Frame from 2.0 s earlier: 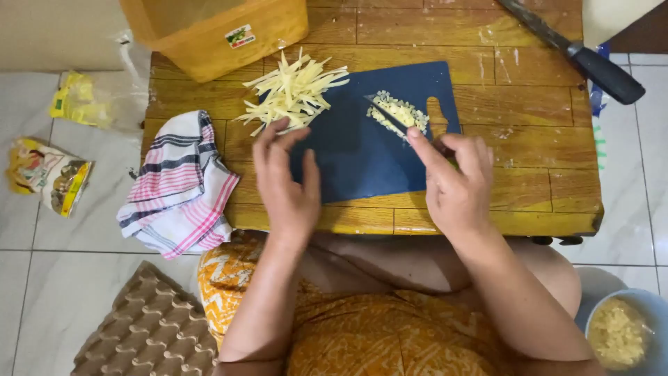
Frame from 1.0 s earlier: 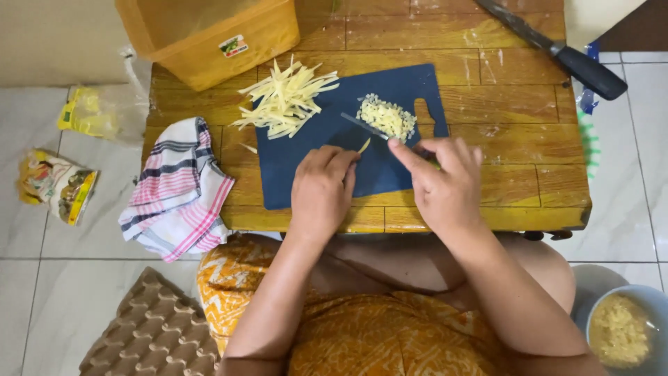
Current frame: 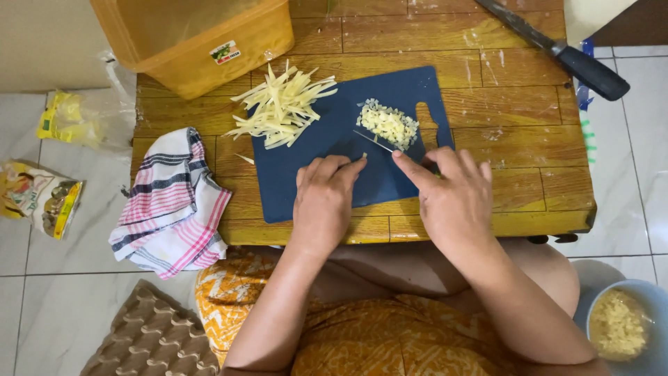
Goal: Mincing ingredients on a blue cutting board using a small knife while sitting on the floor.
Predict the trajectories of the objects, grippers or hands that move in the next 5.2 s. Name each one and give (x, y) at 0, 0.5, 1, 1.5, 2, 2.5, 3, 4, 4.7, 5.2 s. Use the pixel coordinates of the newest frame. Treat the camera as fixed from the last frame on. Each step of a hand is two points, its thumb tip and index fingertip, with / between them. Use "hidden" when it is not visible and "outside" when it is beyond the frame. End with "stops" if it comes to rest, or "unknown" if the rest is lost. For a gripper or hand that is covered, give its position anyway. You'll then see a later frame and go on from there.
small paring knife: (395, 153) (376, 159) (376, 160) (380, 150) (370, 166) (369, 173) (387, 147) (390, 143) (402, 140) (394, 142)
thin pale yellow strip: (363, 157) (364, 159) (362, 164) (361, 168) (360, 172) hidden hidden hidden hidden hidden
left hand: (354, 172)/(365, 163) (359, 170)/(364, 167) (360, 171)/(360, 169) (356, 175)/(365, 166) (358, 175)/(347, 157) (357, 178)/(341, 160) (347, 172)/(351, 156) (263, 127)/(269, 102) (272, 124)/(272, 113) (361, 166)/(361, 160)
right hand: (428, 188)/(399, 157) (410, 189)/(380, 162) (410, 187)/(379, 162) (413, 181)/(383, 155) (407, 195)/(373, 170) (402, 201)/(370, 176) (415, 176)/(388, 150) (421, 162)/(391, 147) (428, 155)/(405, 141) (427, 167)/(398, 148)

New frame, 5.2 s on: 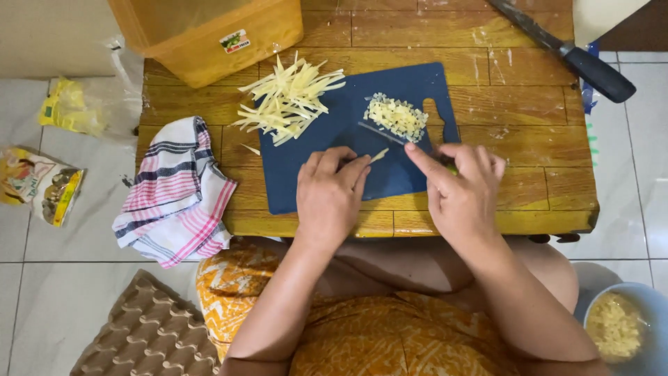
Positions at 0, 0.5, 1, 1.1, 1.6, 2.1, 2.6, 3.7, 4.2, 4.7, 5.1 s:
small paring knife: (402, 143) (397, 147) (394, 159) (390, 155) (384, 156) (383, 157) (381, 158) (377, 161) (378, 169) (416, 138) (417, 139)
left hand: (367, 166)/(368, 160) (370, 168)/(370, 163) (369, 169)/(370, 165) (370, 168)/(370, 166) (369, 169)/(370, 165) (368, 170)/(371, 167) (365, 169)/(369, 165) (364, 170)/(358, 171) (366, 168)/(358, 181) (413, 224)/(412, 203) (404, 224)/(413, 218)
right hand: (433, 170)/(406, 149) (432, 176)/(403, 153) (433, 192)/(402, 164) (423, 186)/(395, 160) (422, 187)/(386, 159) (420, 186)/(386, 160) (415, 185)/(384, 160) (410, 185)/(378, 165) (412, 191)/(381, 174) (438, 158)/(421, 139) (438, 158)/(423, 137)

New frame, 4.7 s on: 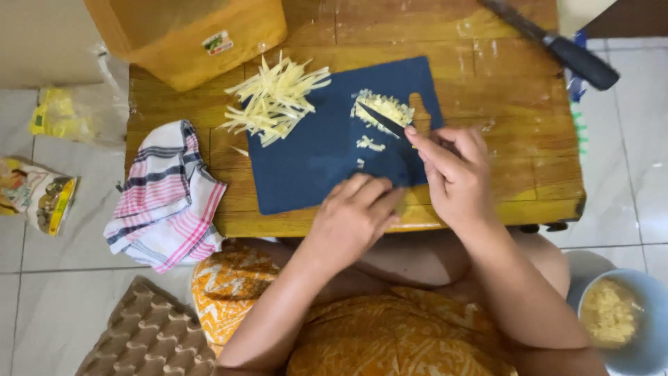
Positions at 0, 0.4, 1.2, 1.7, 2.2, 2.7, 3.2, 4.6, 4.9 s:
small paring knife: (400, 131) (401, 131) (393, 131) (396, 131) (397, 131) (409, 134) (394, 148) (395, 143) (385, 148)
blue cutting board: (343, 135) (343, 135) (343, 135) (343, 135) (343, 135) (356, 126) (345, 145) stops
pile of minced yellow pieces: (383, 111) (383, 111) (383, 111) (383, 111) (383, 111) (391, 104) (382, 125) stops
left hand: (401, 214)/(399, 194) (392, 215)/(400, 209) (389, 210)/(393, 213) (341, 130)/(362, 120) (356, 155)/(355, 135) (367, 167)/(353, 114) (345, 194)/(320, 138) (352, 163)/(352, 158) (351, 167)/(362, 157)
right hand: (423, 150)/(404, 132) (422, 149)/(406, 130) (416, 150)/(400, 132) (416, 148)/(400, 128) (419, 146)/(402, 127) (431, 154)/(418, 135) (431, 168)/(400, 149) (423, 157)/(400, 142) (418, 162)/(389, 152)

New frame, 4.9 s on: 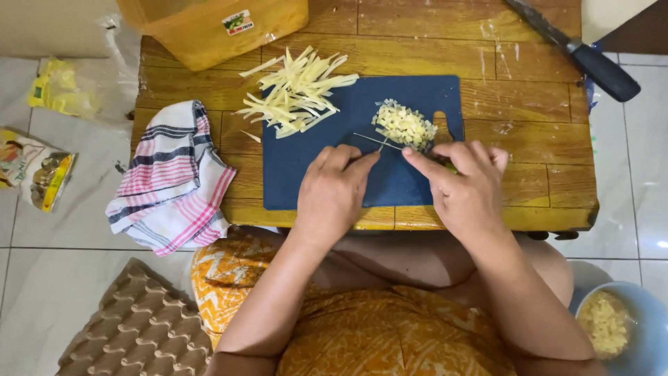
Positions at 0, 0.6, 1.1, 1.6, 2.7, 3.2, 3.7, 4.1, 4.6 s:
small paring knife: (401, 149) (390, 149) (386, 152) (384, 152) (383, 159) (388, 156) (381, 154) (382, 164) (376, 166)
thin pale yellow strip: (381, 147) (378, 150) (378, 155) (377, 156) hidden (374, 163) hidden hidden hidden
left hand: (364, 167)/(377, 157) (367, 166)/(375, 155) (369, 166)/(375, 160) (368, 165)/(372, 161) (370, 167)/(370, 163) (369, 169)/(367, 166) (367, 169)/(368, 167) (366, 170)/(369, 167) (369, 171)/(361, 166)
right hand: (434, 167)/(406, 154) (421, 172)/(391, 152) (417, 176)/(388, 157) (417, 179)/(386, 156) (414, 188)/(387, 164) (418, 184)/(394, 164) (410, 180)/(382, 157) (414, 190)/(386, 167) (405, 192)/(377, 170)

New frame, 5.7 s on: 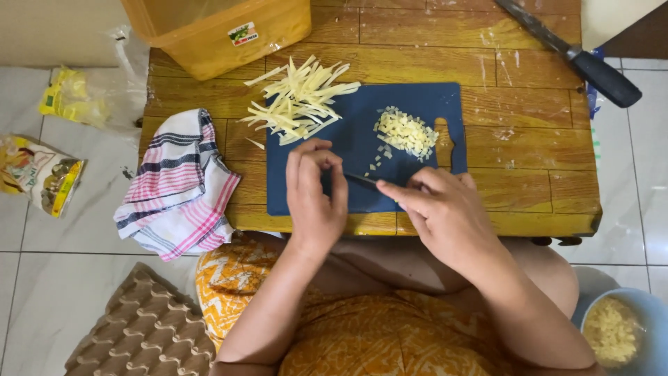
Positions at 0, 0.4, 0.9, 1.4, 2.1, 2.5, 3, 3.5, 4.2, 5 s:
small paring knife: (378, 185) (406, 162) (402, 161) (385, 156) (384, 156) (382, 157) (382, 160) (384, 163) (382, 175) (386, 183)
thin pale yellow strip: hidden (327, 124) (378, 161) (377, 156) (379, 162) (376, 163) (374, 167) (373, 172) hidden hidden
left hand: (337, 164)/(340, 169) (321, 149)/(325, 133) (366, 170)/(372, 162) (369, 172)/(378, 162) (365, 172)/(377, 165) (359, 181)/(377, 170) (356, 184)/(375, 171) (367, 182)/(374, 175) (369, 184)/(371, 181) (364, 186)/(365, 185)
right hand: (411, 200)/(381, 187) (429, 179)/(407, 161) (430, 183)/(404, 166) (416, 181)/(387, 158) (414, 179)/(384, 158) (412, 180)/(382, 160) (413, 186)/(383, 165) (416, 189)/(386, 168) (416, 197)/(386, 177) (418, 203)/(389, 184)

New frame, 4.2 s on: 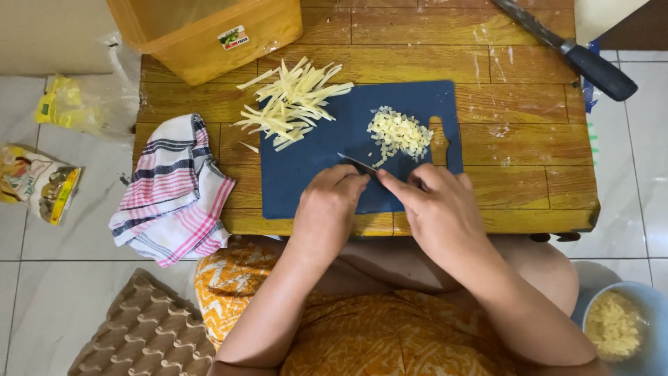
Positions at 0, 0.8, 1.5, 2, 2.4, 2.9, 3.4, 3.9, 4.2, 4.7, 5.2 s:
small paring knife: (377, 171) (380, 180) (374, 179) (365, 175) (418, 124) (412, 132) (411, 125) (376, 150) (378, 175) (387, 155) (383, 157)
thin pale yellow strip: hidden hidden hidden hidden hidden hidden hidden hidden hidden (344, 150) (369, 157)
left hand: (363, 181)/(365, 178) (359, 183)/(359, 182) (359, 188)/(354, 187) (358, 187)/(352, 188) (377, 159)/(374, 157) (366, 132)/(388, 120) (341, 135)/(367, 118) (298, 142)/(306, 129) (308, 147)/(318, 131) (333, 164)/(339, 152) (365, 166)/(364, 159)
right hand: (411, 194)/(380, 173) (413, 199)/(383, 180) (405, 199)/(378, 181) (392, 195)/(363, 175) (439, 154)/(422, 127) (427, 162)/(413, 133) (431, 152)/(414, 128) (405, 166)/(379, 154) (409, 188)/(381, 177) (411, 177)/(391, 157) (413, 183)/(386, 161)

